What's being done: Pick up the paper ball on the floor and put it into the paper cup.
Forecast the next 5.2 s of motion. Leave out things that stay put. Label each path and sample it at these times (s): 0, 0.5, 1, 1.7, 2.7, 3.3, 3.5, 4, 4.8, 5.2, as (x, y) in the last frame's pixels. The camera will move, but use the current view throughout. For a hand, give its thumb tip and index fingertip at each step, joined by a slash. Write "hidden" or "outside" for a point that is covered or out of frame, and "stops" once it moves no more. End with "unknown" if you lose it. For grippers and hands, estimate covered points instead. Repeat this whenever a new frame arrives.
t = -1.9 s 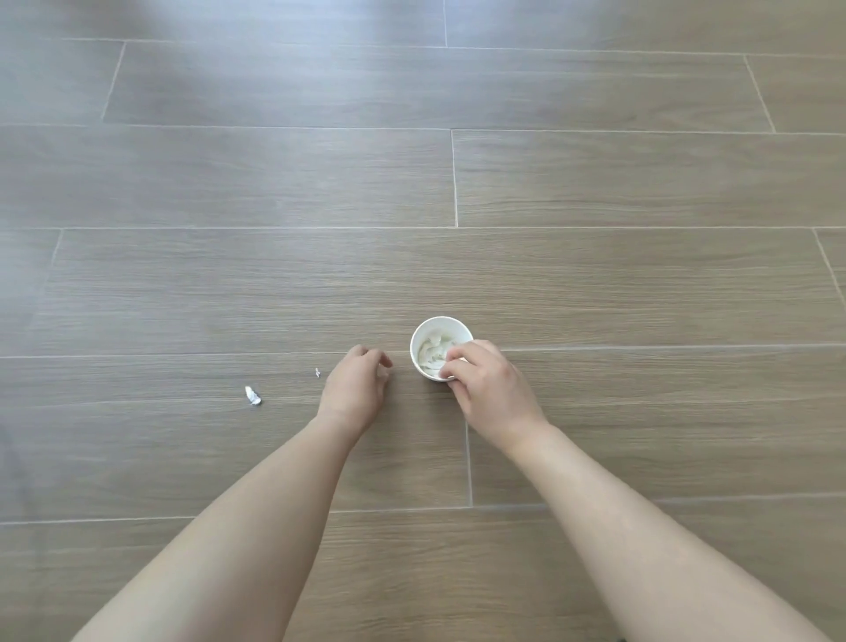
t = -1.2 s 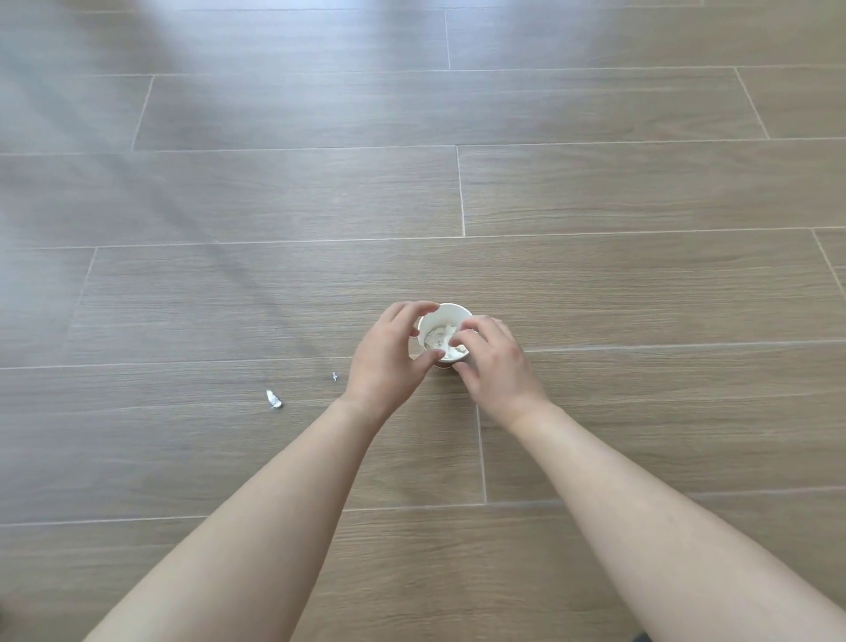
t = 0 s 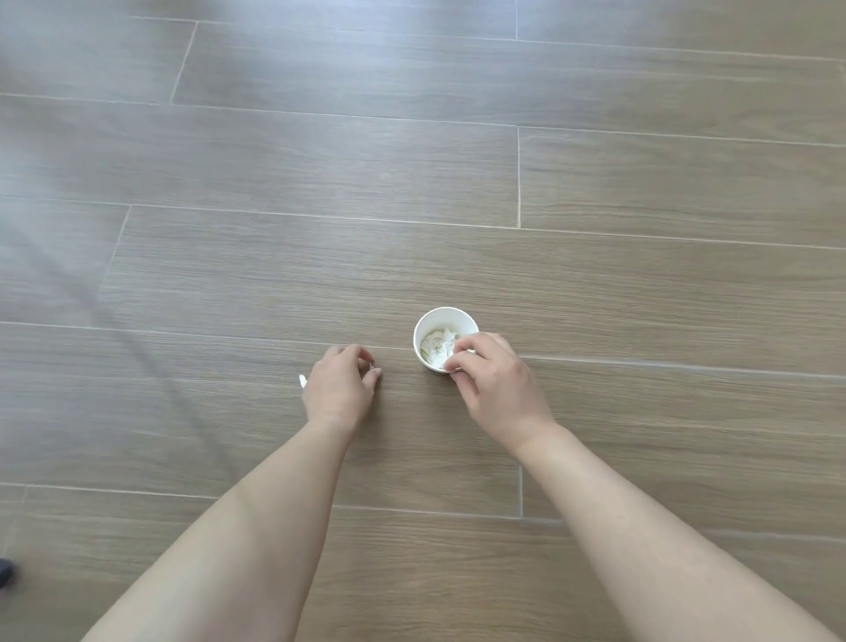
red paper cup filled with scraps: (446, 340) (431, 344) (436, 347) (398, 345) (534, 320) hidden hidden hidden (591, 286) (466, 311)
white paper scrap: (303, 381) (303, 381) (303, 381) (308, 383) hidden hidden hidden (527, 347) (527, 347) (507, 345)
left hand: (375, 365)/(369, 362) (363, 379)/(355, 370) (366, 370)/(363, 375) (312, 380)/(307, 383) (485, 247)/(491, 255) unknown
right hand: (458, 374)/(451, 373) (443, 375)/(437, 375) (449, 377)/(441, 379) (410, 376)/(403, 377) (564, 372)/(554, 370) unknown

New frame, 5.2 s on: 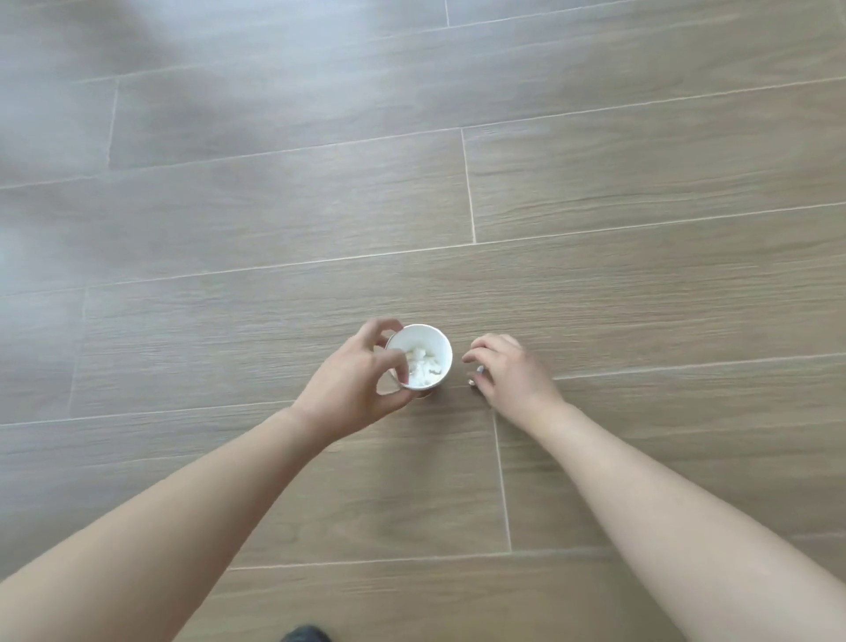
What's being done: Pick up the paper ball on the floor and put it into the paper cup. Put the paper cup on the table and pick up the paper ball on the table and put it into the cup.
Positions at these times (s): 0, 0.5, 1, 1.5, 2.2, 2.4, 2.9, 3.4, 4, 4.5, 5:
white paper scrap: (476, 376) (494, 363) hidden hidden hidden hidden hidden hidden hidden hidden hidden
left hand: (413, 395)/(401, 385) (411, 419)/(383, 395) unknown
right hand: (475, 374)/(468, 364) (504, 361)/(491, 362) unknown

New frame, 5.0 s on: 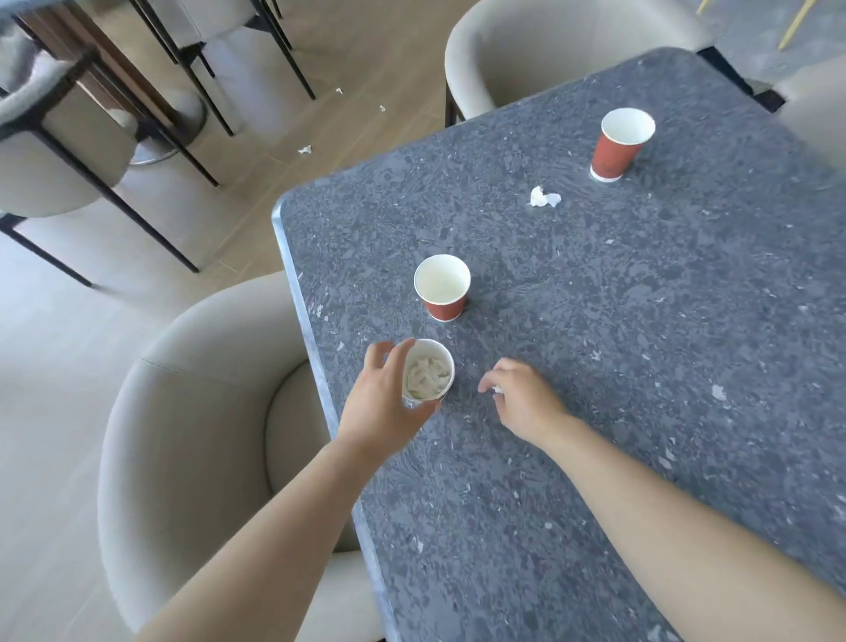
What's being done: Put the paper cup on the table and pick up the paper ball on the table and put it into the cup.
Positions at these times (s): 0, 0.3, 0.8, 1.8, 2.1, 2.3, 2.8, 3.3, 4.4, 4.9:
red paper cup filled with scraps: (427, 372) (426, 374) (403, 407) outside outside outside outside outside (39, 126) (168, 52)
red paper cup: (443, 287) (443, 287) (441, 284) outside outside outside outside outside (66, 134) (179, 63)
crumpled white paper ball: (497, 388) (459, 301) hidden hidden hidden hidden hidden hidden hidden hidden
left hand: (438, 400)/(416, 337) (438, 401)/(416, 336) (422, 436)/(387, 367) outside outside outside outside outside (15, 131)/(21, 129) (144, 55)/(145, 52)
right hand: (500, 393)/(480, 389) (459, 306)/(443, 299) (449, 315)/(428, 311) outside outside outside outside outside (46, 147)/(33, 139) (154, 69)/(152, 63)

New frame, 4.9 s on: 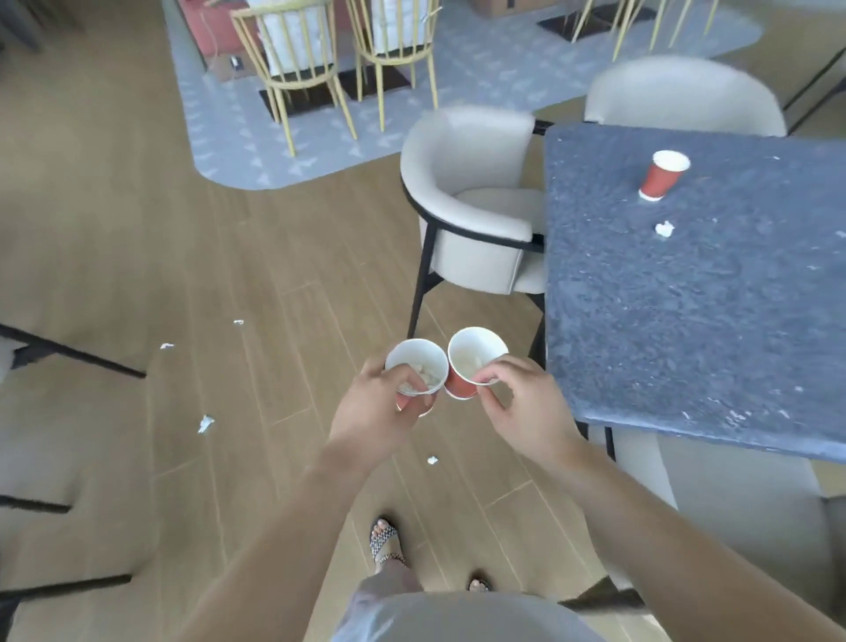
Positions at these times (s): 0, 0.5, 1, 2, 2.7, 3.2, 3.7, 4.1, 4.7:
red paper cup filled with scraps: (416, 373) (497, 294) (617, 258) (638, 273) stops
red paper cup: (473, 361) (548, 312) (654, 285) (696, 279) (696, 279) (696, 279) (696, 279) (696, 279) (763, 225)
red paper cup: (662, 176) (662, 176) (662, 176) (662, 176) (662, 176) (668, 203) (708, 269) (703, 277) (690, 285)
crumpled white paper ball: (664, 229) (664, 229) (664, 229) (664, 229) (661, 227) (685, 235) (700, 291) hidden hidden
left hand: (424, 395)/(421, 392) (495, 312)/(490, 308) (614, 273)/(614, 265) (655, 237)/(660, 232) (644, 166)/(662, 155) (667, 182)/(668, 187) (695, 238)/(699, 250) (687, 240)/(703, 250) (684, 223)/(700, 228)
right hand: (484, 387)/(480, 382) (547, 334)/(544, 326) (656, 281)/(657, 284) (702, 253)/(703, 248) (661, 217)/(668, 210) (689, 220)/(684, 217) (697, 269)/(713, 270) (673, 284)/(686, 285) (738, 219)/(742, 215)

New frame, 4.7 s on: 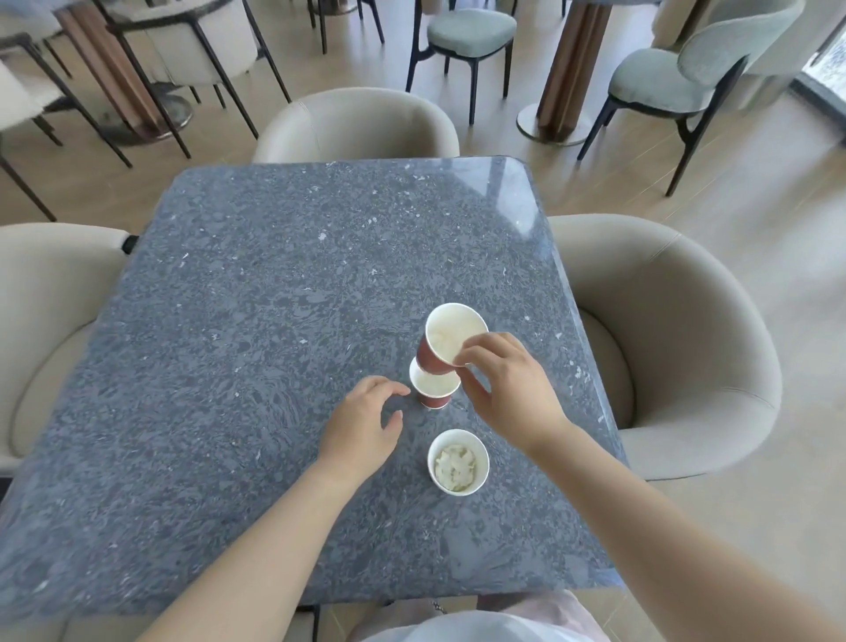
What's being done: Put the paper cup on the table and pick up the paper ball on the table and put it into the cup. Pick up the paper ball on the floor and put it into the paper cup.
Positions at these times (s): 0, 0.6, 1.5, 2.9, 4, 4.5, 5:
red paper cup: (451, 339) (440, 382) stops
small white paper ball: outside outside outside outside outside (559, 543) (485, 399)
left hand: (399, 409)/(408, 391) (409, 443)/(414, 420) outside (505, 632)/(506, 618) outside (491, 520)/(494, 499) (467, 474)/(468, 455)
right hand: (463, 370)/(460, 366) (467, 412)/(460, 398) outside outside/(521, 639) outside (550, 531)/(543, 523) (480, 401)/(475, 394)

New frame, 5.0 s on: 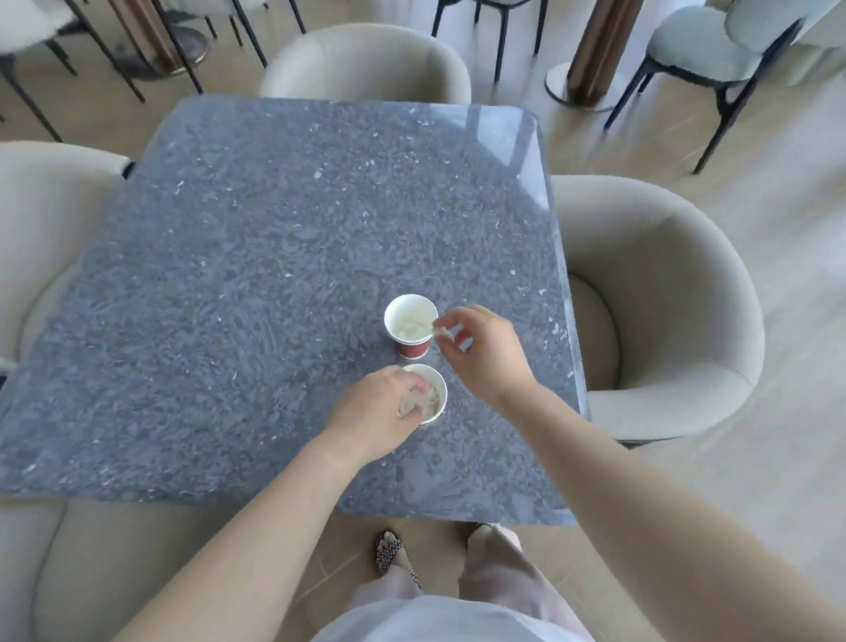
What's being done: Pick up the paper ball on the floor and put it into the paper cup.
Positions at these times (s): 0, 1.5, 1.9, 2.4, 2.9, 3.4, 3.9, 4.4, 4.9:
red paper cup filled with scraps: (422, 394) (500, 345) (673, 544) outside hidden hidden hidden hidden outside
red paper cup: (411, 322) (562, 336) outside outside hidden hidden hidden hidden outside
red paper cup: (412, 344) (544, 355) (714, 633) outside hidden hidden hidden hidden outside
left hand: (422, 405)/(426, 389) (497, 338)/(509, 332) (681, 539)/(703, 550) outside unknown
right hand: (441, 336)/(438, 330) (560, 354)/(555, 344) outside outside unknown

